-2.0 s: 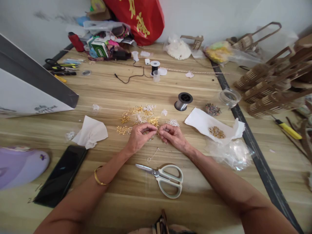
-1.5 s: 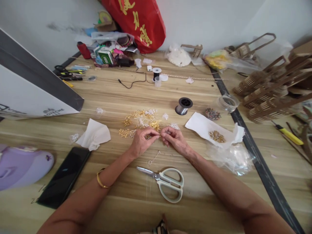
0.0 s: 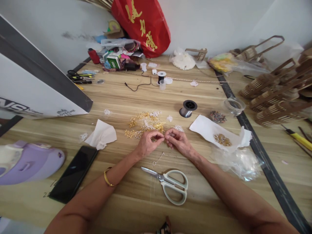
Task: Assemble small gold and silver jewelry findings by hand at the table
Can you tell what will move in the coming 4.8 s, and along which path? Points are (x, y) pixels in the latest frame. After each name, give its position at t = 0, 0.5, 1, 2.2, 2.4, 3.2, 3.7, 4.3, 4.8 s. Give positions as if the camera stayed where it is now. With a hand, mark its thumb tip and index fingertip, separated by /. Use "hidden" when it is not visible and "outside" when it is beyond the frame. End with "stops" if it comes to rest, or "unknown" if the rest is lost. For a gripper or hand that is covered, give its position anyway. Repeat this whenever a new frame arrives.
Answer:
left hand: (164, 139)/(164, 140) (164, 139)/(164, 140) (163, 139)/(164, 139) (163, 139)/(165, 139) (164, 139)/(165, 139) (165, 139)/(165, 140) (164, 139)/(164, 140) (154, 126)/(153, 127) (154, 123)/(155, 126)

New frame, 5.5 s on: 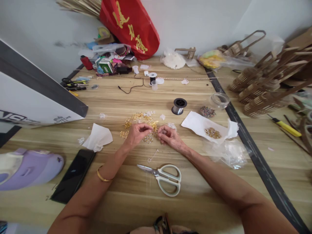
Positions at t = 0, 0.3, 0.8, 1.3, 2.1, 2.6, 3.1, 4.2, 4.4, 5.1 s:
left hand: (152, 131)/(153, 130) (155, 136)/(157, 134) (154, 136)/(156, 137) (153, 136)/(154, 138) (154, 135)/(155, 135) (154, 135)/(155, 133) (146, 128)/(147, 127) (145, 119)/(147, 119) (146, 122)/(148, 122) (144, 138)/(145, 138)

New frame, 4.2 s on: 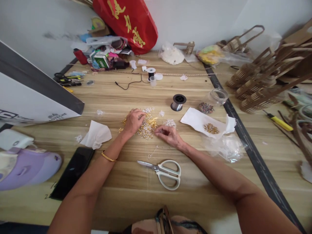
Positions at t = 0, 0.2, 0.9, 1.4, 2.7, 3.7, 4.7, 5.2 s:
left hand: (145, 115)/(146, 115) (145, 118)/(147, 118) (143, 134)/(144, 134) (142, 134)/(141, 136) (143, 133)/(143, 136) (157, 146)/(157, 148) (158, 144)/(161, 141) (158, 144)/(160, 143)
right hand: (156, 135)/(156, 134) (156, 133)/(156, 133) (156, 129)/(158, 130) (156, 129)/(157, 130) (160, 126)/(161, 127) (163, 123)/(164, 125) stops

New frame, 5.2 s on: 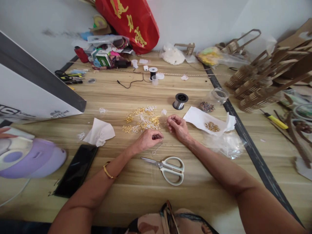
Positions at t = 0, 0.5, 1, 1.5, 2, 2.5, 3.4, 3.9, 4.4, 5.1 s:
left hand: (162, 141)/(163, 140) (161, 144)/(163, 138) (159, 144)/(159, 146) (155, 148)/(157, 151) (158, 143)/(156, 144) (159, 133)/(157, 133) (155, 130)/(154, 132) (152, 132)/(154, 133) (158, 146)/(153, 146) (156, 145)/(154, 150)
right hand: (169, 120)/(168, 122) (171, 118)/(171, 120) (172, 117)/(172, 120) (170, 118)/(170, 121) (165, 127)/(164, 127) (161, 134)/(159, 134) (160, 133)/(159, 134) (160, 131)/(159, 131) (163, 126)/(164, 128) (168, 120)/(169, 121)

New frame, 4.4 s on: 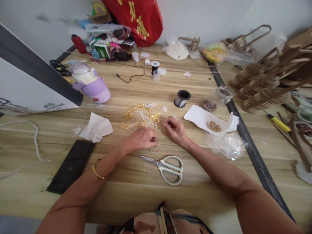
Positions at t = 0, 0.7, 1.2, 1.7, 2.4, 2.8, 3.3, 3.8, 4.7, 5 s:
thin beaded strand with ring clasp: (156, 147) (156, 146) (153, 146) (152, 141) stops
right hand: (164, 124)/(164, 126) (169, 118)/(170, 119) stops

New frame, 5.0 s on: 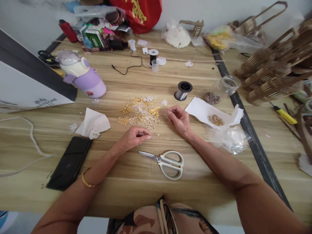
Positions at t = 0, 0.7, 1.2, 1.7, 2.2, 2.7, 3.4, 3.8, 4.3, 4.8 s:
thin beaded strand with ring clasp: (152, 136) (152, 137) (152, 138) (152, 138) (151, 139) (151, 139) (152, 140) (151, 141) (149, 142) (150, 144)
left hand: (152, 137)/(151, 139) (153, 138)/(150, 139) (152, 138)/(150, 140) (152, 139)/(151, 140) (152, 143)/(152, 136) (149, 140)/(148, 142) (150, 141)/(155, 140) (149, 144)/(152, 141) (144, 145)/(147, 144) (144, 144)/(147, 147)
right hand: (168, 112)/(169, 114) (167, 114)/(168, 116) (164, 118)/(166, 119) (164, 117)/(166, 119) (164, 118)/(165, 119) (163, 119)/(164, 120) (157, 133)/(154, 132) (157, 133)/(156, 134) stops

